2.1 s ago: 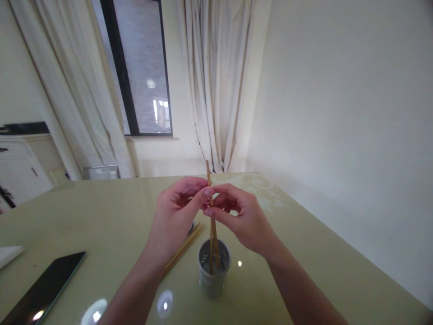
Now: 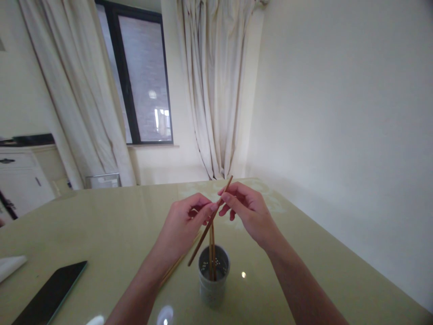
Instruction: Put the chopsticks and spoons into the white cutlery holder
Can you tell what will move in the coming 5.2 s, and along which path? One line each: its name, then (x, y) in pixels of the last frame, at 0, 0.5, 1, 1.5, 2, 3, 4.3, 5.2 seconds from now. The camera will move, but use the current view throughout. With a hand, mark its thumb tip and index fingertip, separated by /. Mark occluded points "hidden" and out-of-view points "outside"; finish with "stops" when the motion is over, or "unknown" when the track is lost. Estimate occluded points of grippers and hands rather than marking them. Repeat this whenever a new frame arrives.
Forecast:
white cutlery holder: (214, 276) (214, 276) (214, 277) (218, 249) (217, 243) stops
wooden chopstick: (210, 221) (220, 235) (216, 240) hidden hidden hidden hidden hidden
wooden chopstick: hidden hidden hidden hidden (190, 219) (226, 208) hidden hidden
wooden chopstick: hidden hidden hidden hidden hidden hidden (233, 198) (224, 214)
left hand: (215, 202)/(213, 213) (184, 254)/(188, 247) (187, 252)/(189, 247) (186, 247)/(186, 248) (200, 207)/(197, 211) (185, 241)/(187, 242) (191, 228)/(189, 231) (191, 233)/(188, 237)
right hand: (223, 193)/(221, 195) (218, 209)/(219, 220) (209, 235)/(216, 233) (226, 230)/(222, 228) (224, 226)/(221, 224) (229, 193)/(224, 194) (246, 176)/(240, 180) (231, 190)/(228, 196)

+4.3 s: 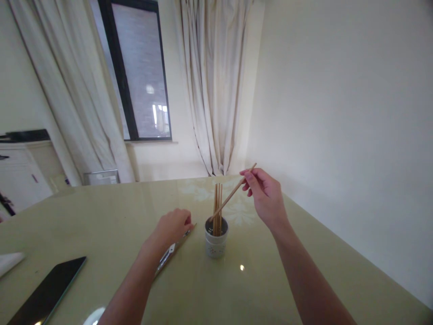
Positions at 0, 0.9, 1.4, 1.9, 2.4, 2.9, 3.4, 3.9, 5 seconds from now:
wooden chopstick: (232, 193) (223, 210) (223, 210) (223, 210) hidden hidden hidden hidden hidden
wooden chopstick: (177, 247) (182, 246) (228, 195) (226, 211) (228, 207) hidden hidden hidden hidden
white ceramic spoon: (173, 247) (173, 247) (173, 247) (175, 236) (180, 226) (207, 216) (214, 215) (211, 225) (211, 225)
small metal spoon: hidden hidden hidden hidden (171, 253) (173, 252) (175, 251) (177, 250) (224, 202)
left hand: (190, 223)/(188, 227) (190, 229)/(187, 233) (201, 206)/(197, 213) (173, 224)/(176, 225) (182, 210)/(183, 212) (206, 195)/(207, 195) (188, 232)/(189, 227) (185, 225)/(186, 231) (185, 236)/(188, 231)
right hand: (245, 171)/(240, 176) (230, 186)/(227, 192) (241, 174)/(234, 178) (227, 200)/(227, 207) (229, 197)/(230, 205) (210, 201)/(211, 200) (216, 204)/(215, 207) (217, 204)/(215, 207) (227, 189)/(224, 192)

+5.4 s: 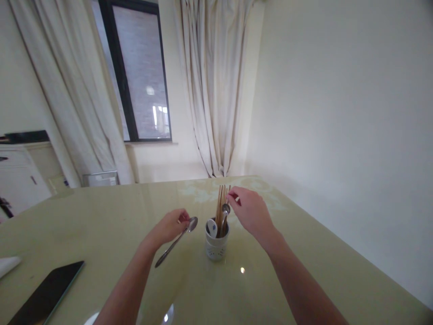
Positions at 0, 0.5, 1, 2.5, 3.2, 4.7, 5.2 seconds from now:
white cutlery holder: (217, 241) (217, 241) (218, 242) (216, 242) (216, 242) (237, 228) (257, 223)
large metal spoon: (178, 240) (221, 207) (217, 211) (255, 204) stops
left hand: (189, 222)/(188, 225) (214, 204)/(213, 202) (219, 246)/(219, 224) (214, 239)/(203, 217) (199, 239)/(201, 230) (201, 244)/(204, 237) (199, 244)/(203, 239)
right hand: (228, 197)/(227, 202) (228, 193)/(227, 194) (225, 201)/(224, 205) (234, 228)/(232, 221) (229, 232)/(229, 230) (229, 228)/(236, 215) (249, 223)/(257, 211)

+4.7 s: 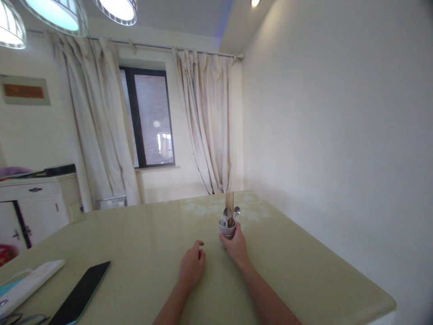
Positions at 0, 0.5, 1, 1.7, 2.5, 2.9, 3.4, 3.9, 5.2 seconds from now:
white cutlery holder: (227, 231) (245, 227) stops
left hand: (200, 250)/(203, 245) (198, 250)/(202, 246) (200, 248)/(202, 248) (199, 254)/(200, 265) stops
right hand: (222, 233)/(228, 223) (239, 228)/(246, 219) (239, 226)/(253, 216) (238, 225)/(253, 217) (237, 225)/(252, 218) (237, 226)/(250, 218) (237, 229)/(246, 224) stops

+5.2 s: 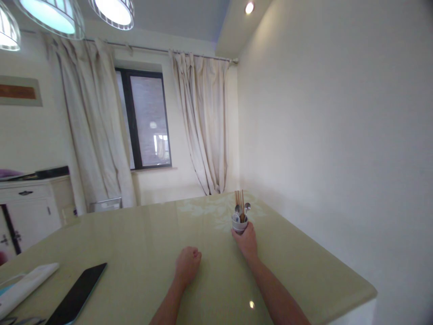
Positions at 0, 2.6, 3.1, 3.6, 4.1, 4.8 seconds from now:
white cutlery holder: (240, 226) (194, 262) stops
bundle of wooden chopsticks: (241, 206) (241, 206) (241, 206) (241, 206) (241, 206) (197, 235)
right hand: (234, 229)/(242, 224) (188, 276)/(191, 248) (187, 277)/(192, 247) (211, 218)/(209, 217) (191, 213)/(192, 211) (194, 214)/(192, 212)

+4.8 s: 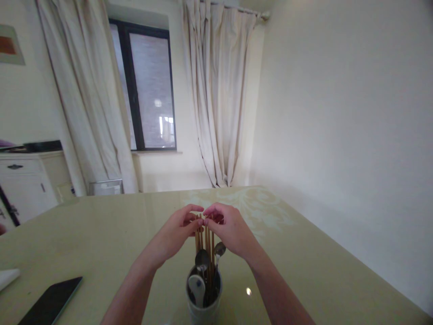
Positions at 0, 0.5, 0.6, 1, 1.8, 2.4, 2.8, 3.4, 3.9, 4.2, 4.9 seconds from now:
large metal spoon: (203, 267) (203, 267) (203, 267) (203, 267) (203, 267) (203, 267) (211, 271) (210, 270) (203, 231) (189, 207) (158, 250)
bundle of wooden chopsticks: (206, 245) (206, 247) (206, 247) (206, 249) (169, 213) (160, 238) (162, 267) (163, 269) (161, 274) stops
left hand: (208, 220)/(206, 214) (214, 232)/(213, 233) (216, 235)/(216, 237) (219, 226)/(220, 234) (154, 184)/(165, 187) (177, 206)/(173, 211) (179, 242)/(174, 247) (174, 244)/(170, 242) (196, 209)/(199, 207) (194, 206)/(197, 214) (158, 238)/(159, 242)
right hand: (204, 220)/(201, 218) (207, 220)/(207, 218) (205, 220)/(205, 220) (205, 217)/(203, 216) (183, 236)/(184, 237) (204, 243)/(212, 230) (214, 254)/(212, 254) (213, 247)/(212, 251) (217, 203)/(217, 208) (213, 206)/(218, 203) (220, 238)/(218, 242)

